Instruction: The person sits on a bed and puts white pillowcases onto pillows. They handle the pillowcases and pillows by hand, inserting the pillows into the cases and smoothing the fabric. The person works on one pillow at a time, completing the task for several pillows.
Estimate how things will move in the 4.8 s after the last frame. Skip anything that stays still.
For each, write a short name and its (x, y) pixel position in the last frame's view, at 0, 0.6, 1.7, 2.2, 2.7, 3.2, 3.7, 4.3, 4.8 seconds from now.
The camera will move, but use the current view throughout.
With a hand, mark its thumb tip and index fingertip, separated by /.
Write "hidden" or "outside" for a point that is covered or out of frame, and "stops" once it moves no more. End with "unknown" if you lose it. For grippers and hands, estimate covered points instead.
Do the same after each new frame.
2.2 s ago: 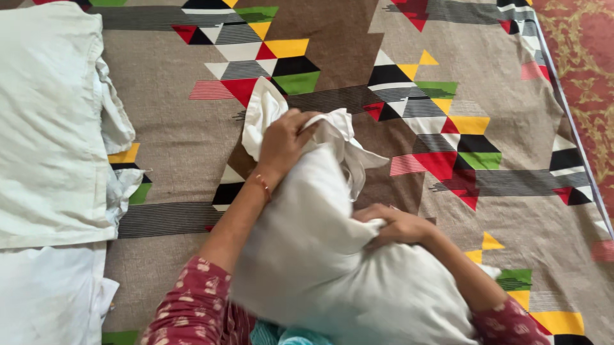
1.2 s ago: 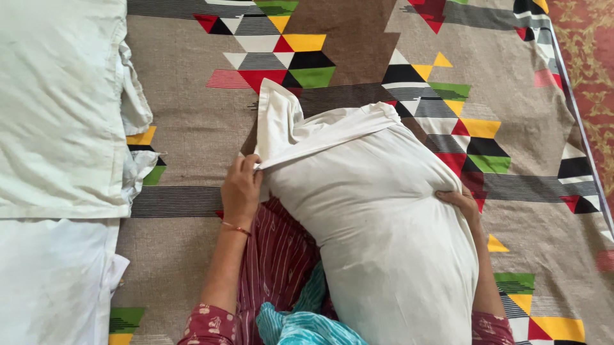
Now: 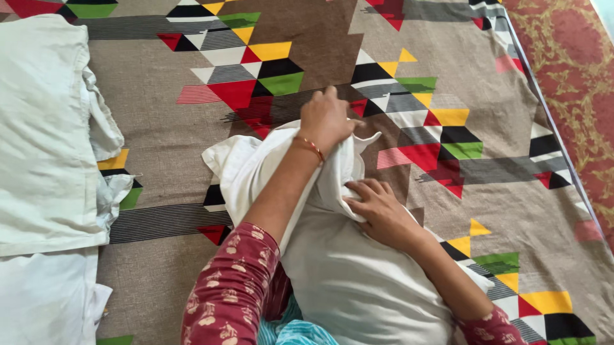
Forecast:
off-white pillow: (355, 264) (346, 240) (375, 254) (354, 248) (349, 265) (350, 265) (353, 224) (358, 213) (369, 175)
white pillowcase: (288, 168) (311, 168) (315, 155) (310, 176) (303, 175) (310, 170) (342, 153) (341, 147) (328, 120)
left hand: (359, 127)/(342, 115) (419, 223)/(422, 218) (346, 224)/(347, 201) (295, 268)/(294, 256) (404, 188)/(398, 167) (392, 187)/(391, 176) (375, 228)/(380, 221) (296, 170)/(293, 172) (305, 183)/(292, 169)
right hand: (362, 226)/(344, 200) (366, 187)/(372, 174) (341, 190)/(334, 171) (372, 205)/(364, 192) (350, 215)/(355, 208) (346, 216)/(348, 202) (368, 175)/(368, 165) (325, 258)/(306, 221) (402, 188)/(411, 165)

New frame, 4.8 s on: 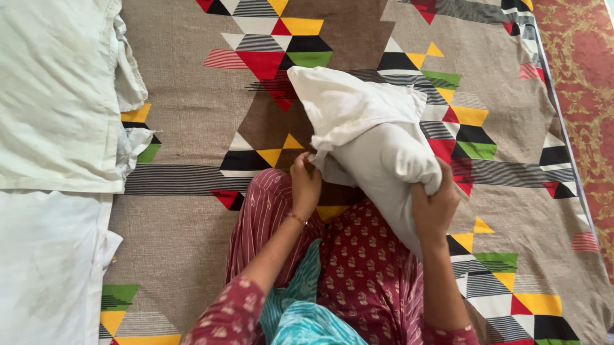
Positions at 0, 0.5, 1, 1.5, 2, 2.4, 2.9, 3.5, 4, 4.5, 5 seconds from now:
off-white pillow: (389, 163) (404, 150) (370, 164) (370, 163) (364, 178) (361, 175) (368, 161) (357, 169) (352, 170) (349, 180) (345, 162)
white pillowcase: (350, 105) (342, 111) (355, 113) (358, 118) (358, 132) (360, 129) (360, 125) (355, 131) (349, 138) (354, 149) (350, 150)
left hand: (319, 166)/(307, 150) (341, 202)/(343, 207) (329, 241)/(333, 233) (313, 224)/(320, 231) (320, 269)/(325, 253) (324, 248)/(328, 235) (319, 270)/(327, 268) (380, 242)/(393, 208) (360, 192)/(374, 190) (379, 256)/(386, 246) (287, 202)/(292, 213)
right hand: (420, 179)/(433, 157) (444, 163)/(465, 144) (372, 161)/(367, 154) (343, 189)/(331, 183) (332, 208)/(317, 192) (344, 257)/(334, 233) (355, 216)/(368, 206) (366, 244)/(360, 238) (427, 272)/(410, 259) (464, 318)/(462, 291) (444, 209)/(442, 198)

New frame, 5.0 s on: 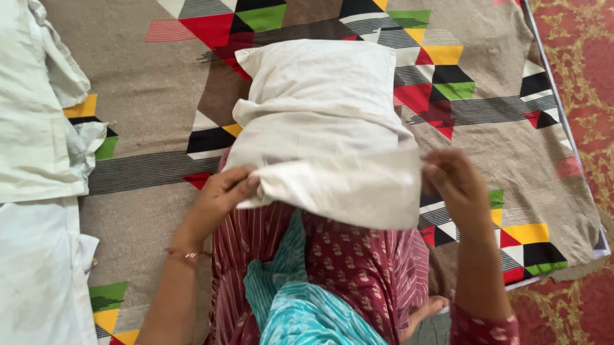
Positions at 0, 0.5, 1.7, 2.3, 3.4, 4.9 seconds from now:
off-white pillow: (319, 134) (321, 148) (330, 147) (325, 147) (331, 130) (326, 149)
white pillowcase: (321, 120) (323, 124) (321, 119) (322, 123) (336, 130) (326, 125)
left hand: (261, 185)/(270, 194) (259, 231)/(260, 215) (274, 233)/(270, 226) (271, 164)/(262, 159) (280, 124)/(279, 127) outside/(354, 343)
right hand: (425, 170)/(423, 159) (412, 179)/(409, 172) (309, 196)/(294, 186) (393, 202)/(393, 190) (465, 149)/(465, 141) (450, 230)/(424, 220)

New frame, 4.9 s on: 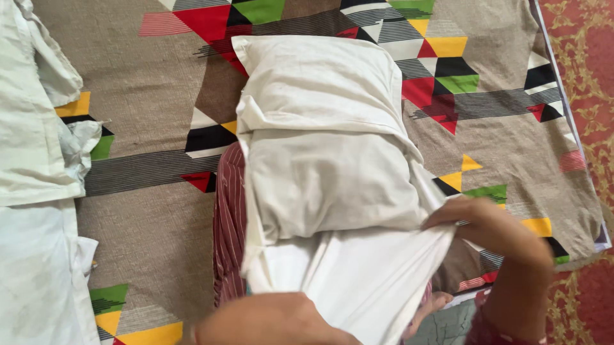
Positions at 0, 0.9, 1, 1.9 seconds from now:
off-white pillow: (326, 153) (328, 130) (327, 135) (329, 146)
white pillowcase: (326, 129) (333, 133) (327, 135) (329, 143)
left hand: outside (257, 157)/(257, 145) (240, 151)/(239, 140) (268, 143)/(262, 129)
right hand: (451, 235)/(424, 225) (480, 121)/(483, 122) (433, 124)/(435, 108) (406, 151)/(419, 137)

